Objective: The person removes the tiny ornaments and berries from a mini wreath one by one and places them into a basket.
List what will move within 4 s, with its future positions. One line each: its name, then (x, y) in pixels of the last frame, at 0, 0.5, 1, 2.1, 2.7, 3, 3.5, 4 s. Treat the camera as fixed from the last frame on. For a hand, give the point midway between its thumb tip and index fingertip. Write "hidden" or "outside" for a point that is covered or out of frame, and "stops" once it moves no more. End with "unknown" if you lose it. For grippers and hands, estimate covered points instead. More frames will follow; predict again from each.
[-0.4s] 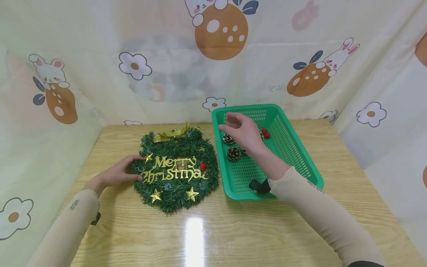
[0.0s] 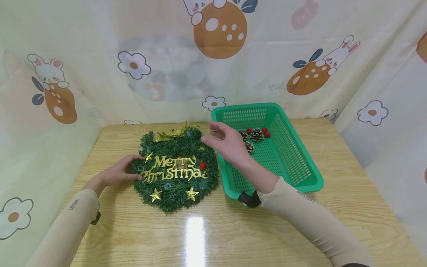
small red berry: (203, 166) (203, 166) hidden hidden (204, 165) (204, 165) (199, 165) (184, 162)
right hand: (212, 130) (199, 143) (189, 153) (199, 160) (208, 161) (209, 162) (205, 161) (190, 159)

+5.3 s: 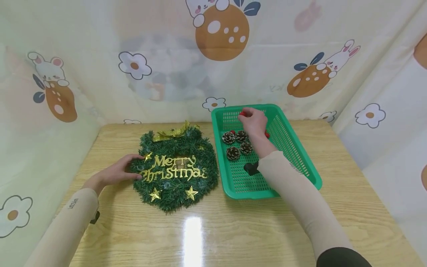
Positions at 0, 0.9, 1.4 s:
right hand: (247, 113) (264, 125) (264, 126)

